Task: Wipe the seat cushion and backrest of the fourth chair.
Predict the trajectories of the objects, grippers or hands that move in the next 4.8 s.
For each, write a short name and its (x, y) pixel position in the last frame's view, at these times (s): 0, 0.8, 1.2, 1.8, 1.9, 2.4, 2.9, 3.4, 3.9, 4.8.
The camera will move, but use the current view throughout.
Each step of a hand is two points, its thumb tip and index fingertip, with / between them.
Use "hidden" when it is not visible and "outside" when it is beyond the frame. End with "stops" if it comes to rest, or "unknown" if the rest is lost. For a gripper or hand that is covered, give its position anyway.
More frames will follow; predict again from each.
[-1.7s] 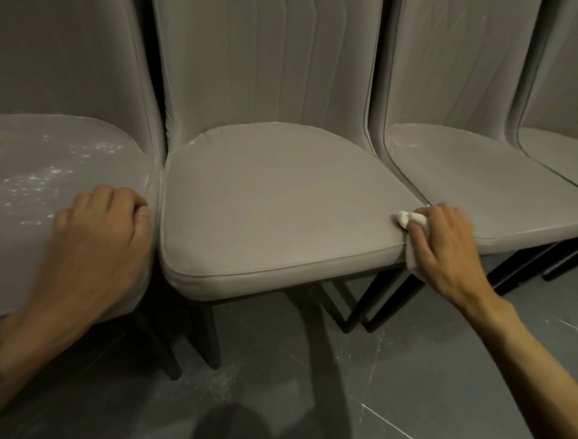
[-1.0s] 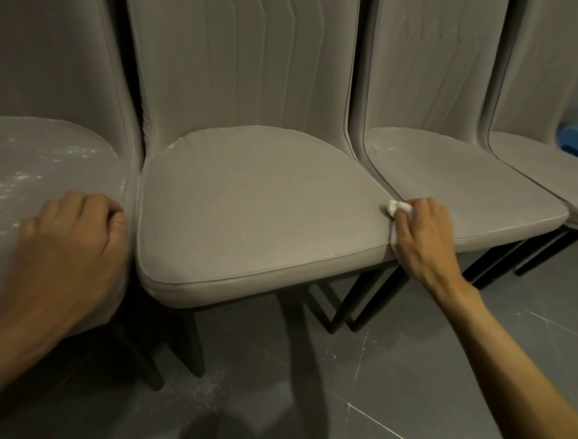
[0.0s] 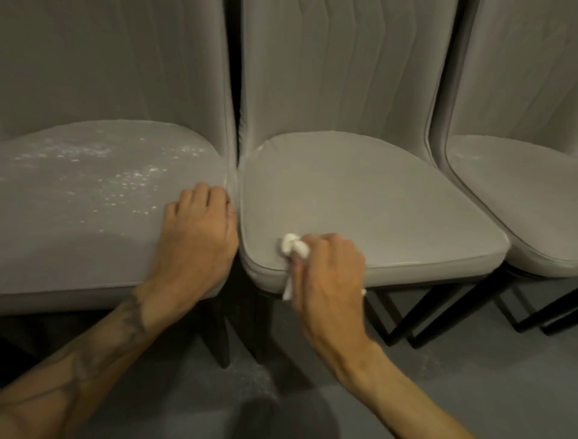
white wiping cloth: (296, 252) (375, 155) (367, 135) (361, 133) (360, 135) (338, 129) (299, 128) (283, 134) (284, 134) (272, 138)
left hand: (224, 206)/(222, 208) (262, 170)/(255, 168) (259, 174)/(252, 174) (264, 164)/(252, 171) (260, 174)/(252, 173) (259, 175)/(254, 173) (256, 174)/(253, 171) (254, 175)/(252, 171) (253, 177)/(252, 170) (251, 171)/(249, 168)
right hand: (299, 249)/(302, 254) (378, 148)/(395, 145) (368, 137)/(368, 135) (364, 140)/(363, 135) (363, 143)/(364, 138) (334, 138)/(330, 131) (299, 140)/(294, 134) (289, 149)/(281, 140) (296, 144)/(283, 138) (281, 147)/(267, 142)

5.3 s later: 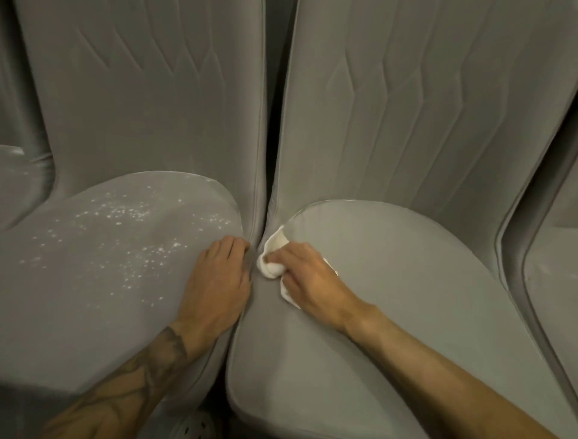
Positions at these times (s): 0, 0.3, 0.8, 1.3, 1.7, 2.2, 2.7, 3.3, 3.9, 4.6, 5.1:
white wiping cloth: (275, 260) (316, 233) (360, 245) (339, 206) (420, 111) (545, 16) outside (561, 3) outside (535, 42) (470, 137)
left hand: (240, 267)/(244, 258) (241, 266)/(245, 258) (240, 267)/(245, 258) (276, 207)/(271, 186) (307, 106)/(300, 70) (314, 73)/(305, 30) stops
right hand: (288, 276)/(270, 267) (326, 252)/(313, 241) (361, 257)/(355, 261) (349, 212)/(338, 200) (433, 116)/(440, 79) (559, 23)/outside outside outside outside (546, 32)/(561, 30) (474, 141)/(481, 128)

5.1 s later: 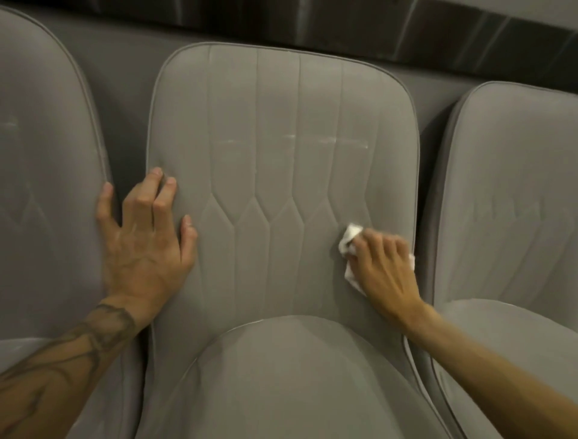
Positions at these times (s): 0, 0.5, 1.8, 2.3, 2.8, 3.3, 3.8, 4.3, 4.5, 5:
white wiping cloth: (352, 249) (338, 277) (340, 114) (326, 142) (315, 182) (305, 252) (300, 281) (301, 216) (305, 114) (286, 97)
right hand: (357, 252)/(359, 240) (348, 282)/(339, 267) (344, 107)/(356, 105) (332, 132)/(342, 130) (318, 183)/(324, 173) (308, 251)/(309, 237) (310, 277)/(301, 266) (304, 219)/(305, 202) (311, 109)/(322, 98) (291, 88)/(302, 83)

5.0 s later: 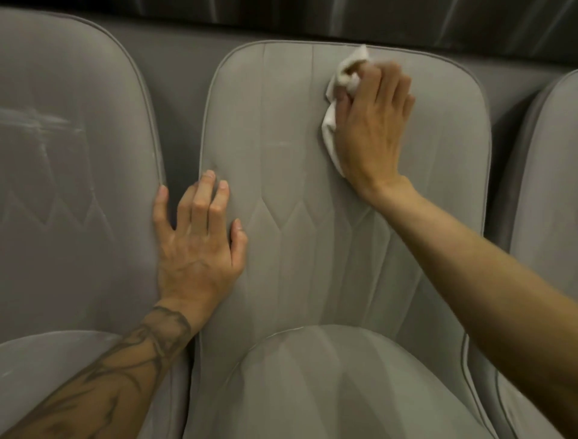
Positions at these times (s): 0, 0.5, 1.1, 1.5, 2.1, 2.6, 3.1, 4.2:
white wiping cloth: (342, 95) (337, 130) (306, 277) (310, 251) (298, 107) (273, 124) (275, 190) (272, 290)
right hand: (349, 86)/(361, 79) (342, 130)/(350, 120) (310, 277)/(305, 268) (314, 250)/(312, 241) (303, 101)/(314, 94) (280, 122)/(287, 116) (280, 189)/(283, 181) (275, 287)/(272, 275)

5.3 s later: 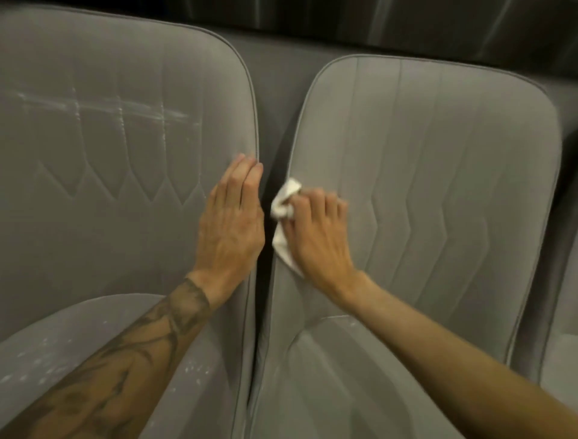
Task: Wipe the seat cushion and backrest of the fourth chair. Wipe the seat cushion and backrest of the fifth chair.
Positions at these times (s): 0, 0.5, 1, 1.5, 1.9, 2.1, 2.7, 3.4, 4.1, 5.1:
white wiping cloth: (284, 215) (273, 261) (259, 378) (368, 329) (350, 325) (291, 352) (263, 396) (200, 406) (192, 365) (189, 348)
left hand: (247, 198)/(248, 163) (237, 341)/(235, 295) (241, 402)/(234, 359) (244, 403)/(235, 353) (244, 404)/(237, 358) (241, 403)/(236, 357) (234, 406)/(238, 358) outside/(72, 413) outside outside
right hand: (288, 214)/(291, 206) (281, 262)/(283, 257) (261, 384)/(266, 377) (366, 319)/(381, 314) (349, 325)/(360, 313) (289, 355)/(294, 340) (253, 397)/(269, 387) (178, 428)/(207, 403) (174, 378)/(199, 357) (183, 344)/(207, 332)

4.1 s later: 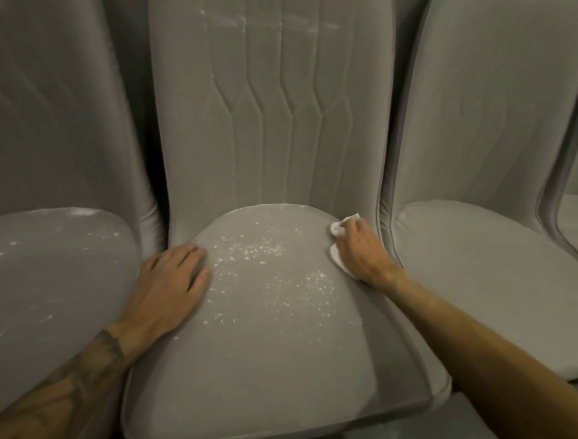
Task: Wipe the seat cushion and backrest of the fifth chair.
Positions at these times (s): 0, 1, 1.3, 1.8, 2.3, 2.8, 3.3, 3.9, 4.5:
white wiping cloth: (341, 237) (329, 230) (304, 235) (299, 229) (324, 239) (312, 265) (322, 285) (361, 277) (338, 313)
right hand: (334, 246)/(340, 234) (328, 227)/(339, 218) (304, 239)/(308, 233) (298, 229)/(303, 226) (324, 236)/(329, 228) (312, 273)/(316, 269) (320, 290)/(319, 283) (364, 290)/(364, 279) (340, 317)/(336, 310)

